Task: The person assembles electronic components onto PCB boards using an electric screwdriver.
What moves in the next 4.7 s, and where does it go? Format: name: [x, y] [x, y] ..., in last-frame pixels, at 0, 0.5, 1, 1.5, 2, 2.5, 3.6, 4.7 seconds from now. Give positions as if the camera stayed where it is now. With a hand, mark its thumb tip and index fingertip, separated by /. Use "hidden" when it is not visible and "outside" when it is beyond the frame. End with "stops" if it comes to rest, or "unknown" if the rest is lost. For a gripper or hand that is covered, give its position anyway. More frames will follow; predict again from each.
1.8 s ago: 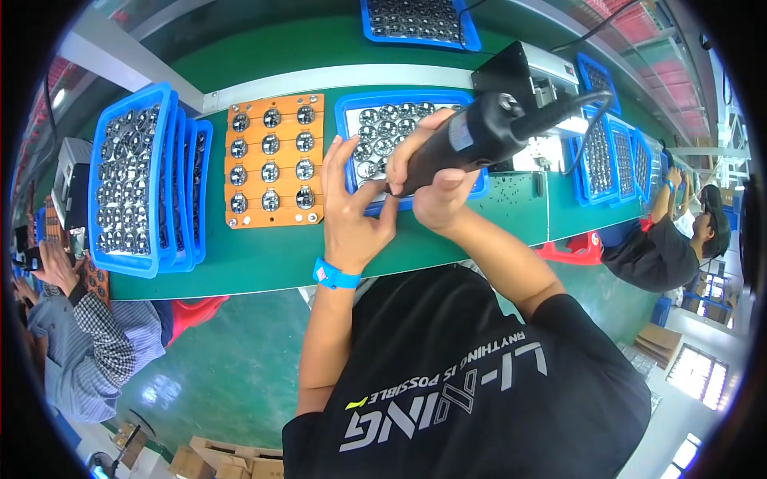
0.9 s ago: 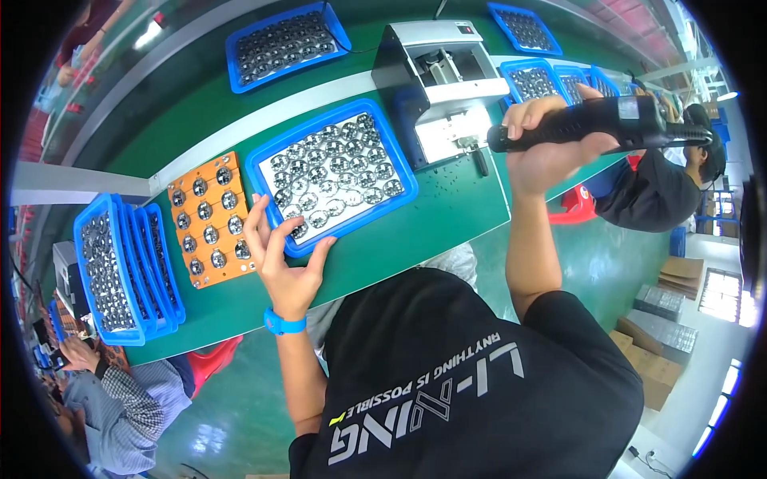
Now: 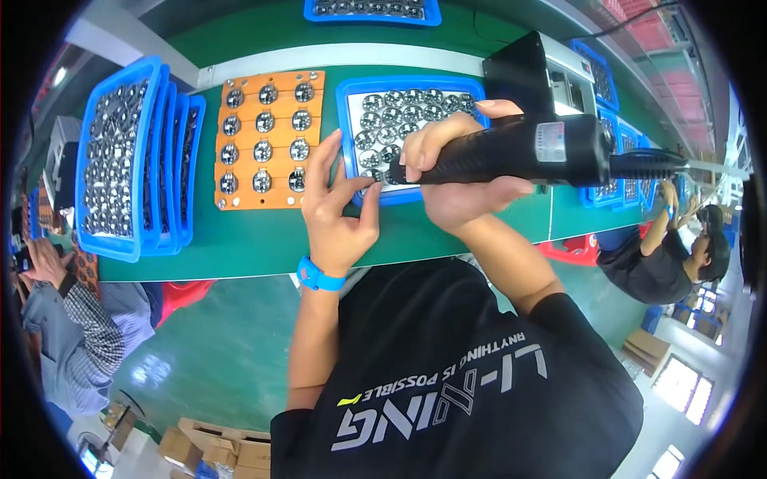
black electric screwdriver: [503, 151] [466, 149] [446, 101] [652, 199] [644, 172] [525, 139] [420, 131] [681, 258]
blue tray of round metal parts: [598, 75] [598, 75] [598, 75] [598, 75] [598, 75] [598, 75] [598, 75] [542, 41]
left hand: [374, 186]/[373, 182] [376, 187]/[378, 183] [372, 185]/[371, 183] [369, 184]/[367, 180] [371, 190]/[365, 179] [383, 189]/[376, 173] [373, 188]/[368, 172] [469, 16]/[460, 25]
right hand: [550, 203]/[479, 90] [495, 195]/[446, 99] [421, 146]/[397, 85] [673, 245]/[663, 163] [660, 198]/[635, 139] [571, 183]/[494, 83] [414, 190]/[381, 111] [691, 312]/[704, 271]

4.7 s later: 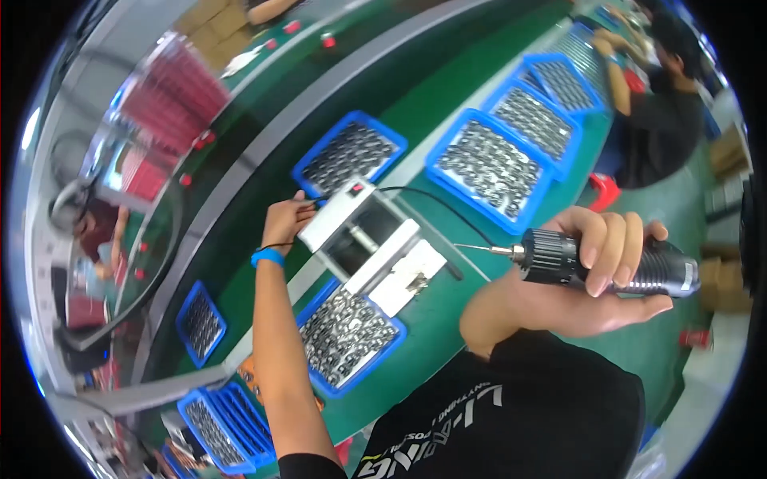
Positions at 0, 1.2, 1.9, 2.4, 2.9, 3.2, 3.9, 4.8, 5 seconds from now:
black electric screwdriver: [605, 262] [654, 257] [602, 243] [564, 240] [543, 252] [507, 262] [446, 253] [339, 373] [332, 377]
blue tray of round metal parts: [350, 157] [286, 416] [511, 167] [467, 157] [480, 154] stops
left hand: [306, 194]/[312, 203] outside/[264, 469] [438, 146]/[435, 133] [432, 120]/[432, 113] [468, 327]/[481, 305] [349, 382]/[320, 382] [346, 382]/[325, 375] [351, 393]/[332, 392] [351, 389]/[330, 390]
right hand: [673, 310]/[663, 232] [683, 285]/[696, 224] [621, 239]/[589, 214] [582, 230]/[560, 215] [564, 238]/[536, 214] [572, 272]/[477, 198] [469, 277]/[428, 209] [385, 401]/[304, 342] [374, 405]/[300, 346]

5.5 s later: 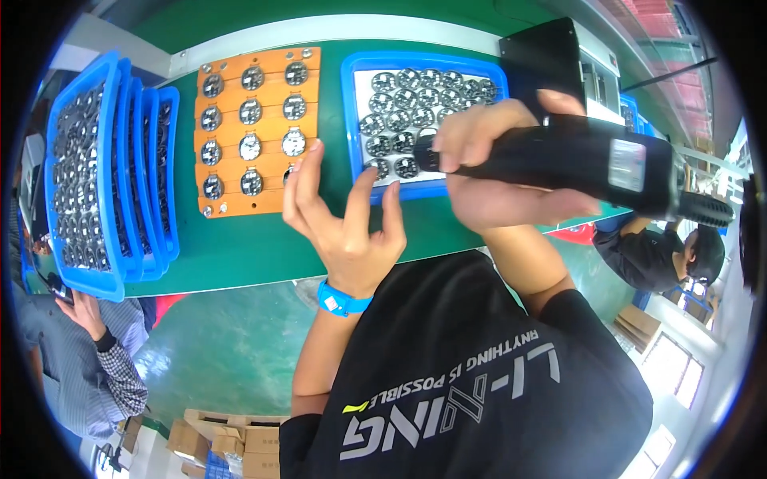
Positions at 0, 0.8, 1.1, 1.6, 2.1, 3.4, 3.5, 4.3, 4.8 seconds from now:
black electric screwdriver: [551, 158] [615, 197] [606, 195] [597, 194] [599, 156] [654, 191] [662, 200] [634, 187] [602, 158]
left hand: [384, 185]/[374, 176] [453, 196]/[442, 188] [479, 179]/[471, 165] [481, 169]/[480, 164] [479, 166]/[474, 167] [467, 178]/[474, 152] [470, 181]/[477, 153] [466, 177]/[474, 152] [464, 177]/[477, 153]
right hand: [603, 243]/[549, 76] [640, 264]/[643, 153] [632, 251]/[633, 150] [613, 246]/[614, 150] [587, 172]/[578, 113] [679, 235]/[663, 157] [684, 248]/[675, 167] [661, 239]/[646, 141] [627, 198]/[582, 109]

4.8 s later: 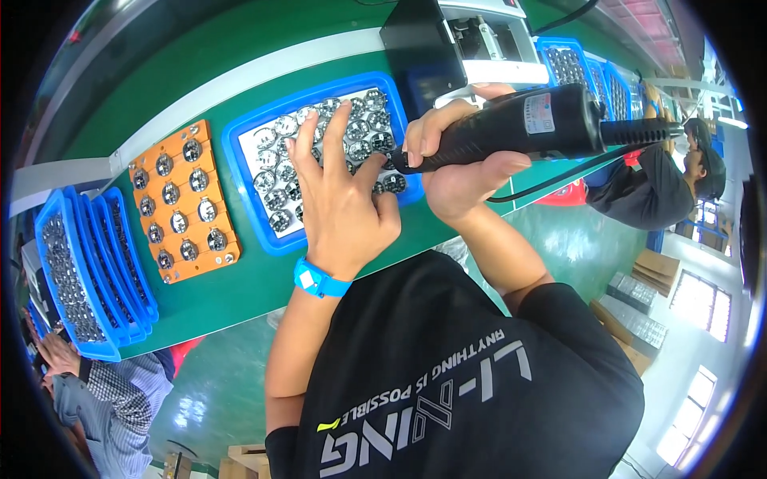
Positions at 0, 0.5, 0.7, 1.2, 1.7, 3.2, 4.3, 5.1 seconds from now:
black electric screwdriver: [501, 129] [485, 128] [475, 116] [627, 143] [606, 112] [626, 159] [480, 118] [439, 120]
left hand: [370, 192]/[379, 162] [374, 193]/[378, 165] [374, 189]/[378, 163] [369, 200]/[379, 172] [327, 195]/[335, 165] [366, 183]/[360, 177] [347, 200]/[353, 173] [357, 196]/[354, 166]
right hand: [539, 175]/[471, 76] [500, 171]/[446, 83] [464, 162]/[433, 84] [671, 220]/[639, 80] [660, 150]/[588, 64] [669, 238]/[646, 91] [523, 165]/[424, 71] [454, 178]/[379, 90]

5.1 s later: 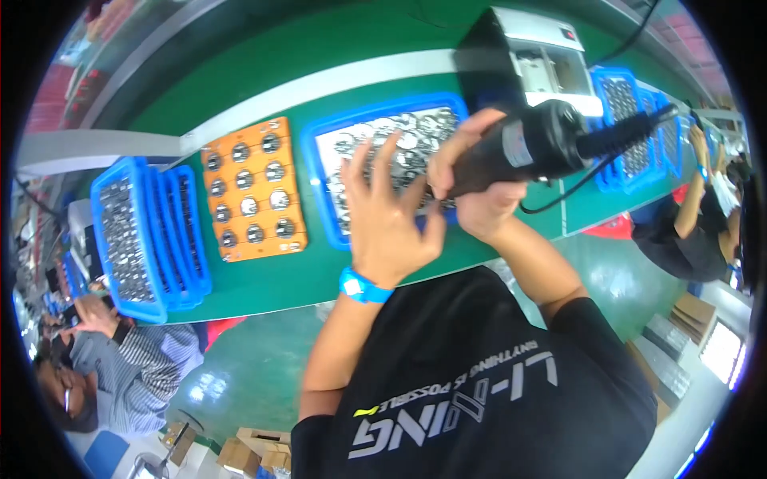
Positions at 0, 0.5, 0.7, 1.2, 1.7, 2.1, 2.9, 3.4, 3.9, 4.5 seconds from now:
black electric screwdriver: [509, 151] [495, 147] [543, 159] [614, 149] [639, 158] [663, 169] [591, 189] [525, 181] [506, 181] [631, 196]
left hand: [429, 207]/[428, 180] [447, 199]/[439, 183] [447, 198]/[433, 184] [448, 195]/[434, 189] [436, 195]/[426, 189] [433, 194]/[431, 188] [397, 210]/[396, 187] [417, 196]/[415, 190] stops
right hand: [518, 202]/[459, 117] [508, 176]/[468, 108] [585, 198]/[526, 95] [653, 168]/[609, 146] [681, 195]/[648, 110] [697, 219]/[661, 114] [641, 254]/[591, 114] [567, 257]/[516, 113] [536, 252]/[481, 123] [668, 280]/[637, 108]

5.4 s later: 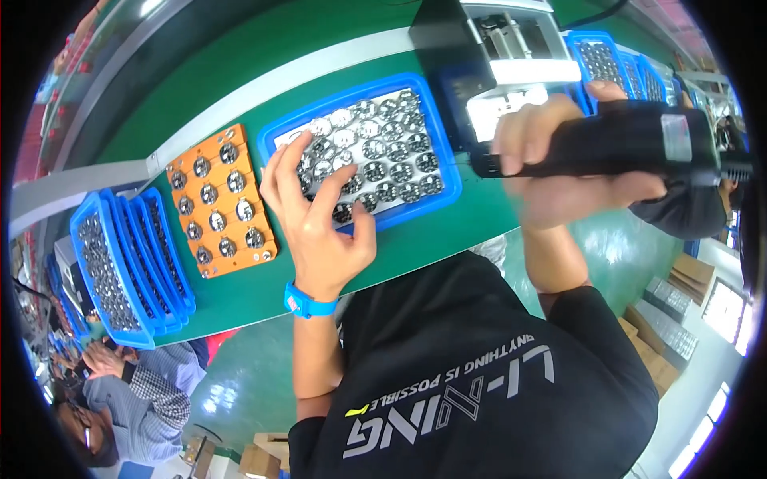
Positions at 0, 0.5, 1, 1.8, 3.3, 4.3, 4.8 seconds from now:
black electric screwdriver: [599, 146] [461, 124] [425, 128] [638, 123] [654, 154] [488, 132] [418, 144]
left hand: [349, 206]/[351, 173] [366, 207]/[362, 180] [368, 186]/[364, 179] [338, 190]/[334, 170] [353, 196]/[347, 190] stops
right hand: [666, 218]/[597, 68] [521, 169]/[417, 67] [382, 197]/[363, 114] [688, 181]/[629, 67] [705, 240]/[672, 92] [581, 204]/[436, 52] [473, 203]/[382, 79]

